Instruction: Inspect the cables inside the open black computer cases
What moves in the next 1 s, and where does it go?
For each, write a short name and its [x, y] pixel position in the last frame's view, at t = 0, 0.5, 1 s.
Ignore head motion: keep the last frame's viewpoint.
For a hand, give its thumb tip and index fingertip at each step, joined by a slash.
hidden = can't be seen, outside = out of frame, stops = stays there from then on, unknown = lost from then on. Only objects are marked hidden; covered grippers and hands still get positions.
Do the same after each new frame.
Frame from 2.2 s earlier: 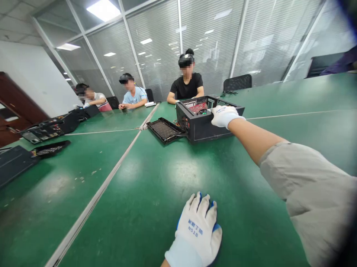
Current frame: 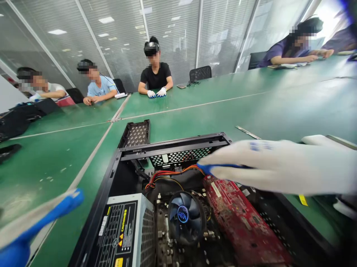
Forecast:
right hand: [208, 162]/[202, 161] [190, 177]/[186, 177] [177, 181]/[179, 181]

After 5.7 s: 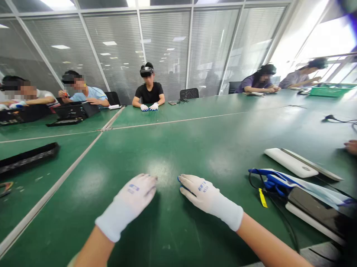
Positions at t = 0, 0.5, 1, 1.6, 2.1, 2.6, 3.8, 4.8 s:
left hand: [148, 190]/[153, 181] [168, 189]/[170, 181] stops
right hand: [183, 188]/[179, 180] [175, 184]/[171, 177] [175, 182]/[171, 177] [176, 183]/[171, 177] [176, 186]/[171, 179] stops

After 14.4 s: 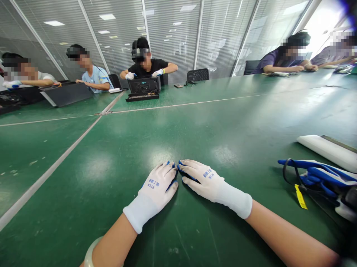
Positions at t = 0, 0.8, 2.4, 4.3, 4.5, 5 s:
black computer case with teal fan: [144, 86] [144, 86] [155, 97] [169, 214] stops
multicolored power cable bundle: hidden hidden hidden [150, 159] [156, 153] [159, 152]
left hand: [176, 182]/[177, 171] [176, 182]/[177, 170] [179, 184]/[178, 170] [140, 180]/[149, 171] [149, 163]/[150, 165] [153, 157]/[155, 160]
right hand: [184, 178]/[179, 168] [184, 178]/[178, 168] [163, 101]/[163, 95] [161, 162]/[160, 159] [162, 151]/[158, 148] [167, 164]/[163, 163]

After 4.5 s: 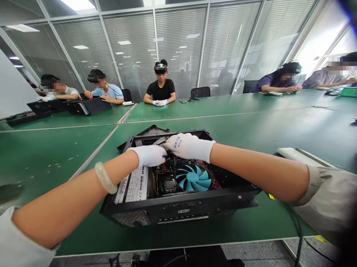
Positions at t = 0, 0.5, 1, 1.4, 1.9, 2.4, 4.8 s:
left hand: [164, 159]/[163, 162] [166, 157]/[166, 159] [165, 155]/[165, 157] [165, 154]/[164, 155] [165, 153]/[164, 155] [165, 155]/[165, 154] [95, 166]/[93, 162]
right hand: [173, 151]/[169, 150] [175, 162]/[171, 162] [173, 156]/[173, 160] [166, 154]/[170, 156] [166, 155]/[168, 156] [170, 156]/[170, 155] [203, 182]/[200, 170]

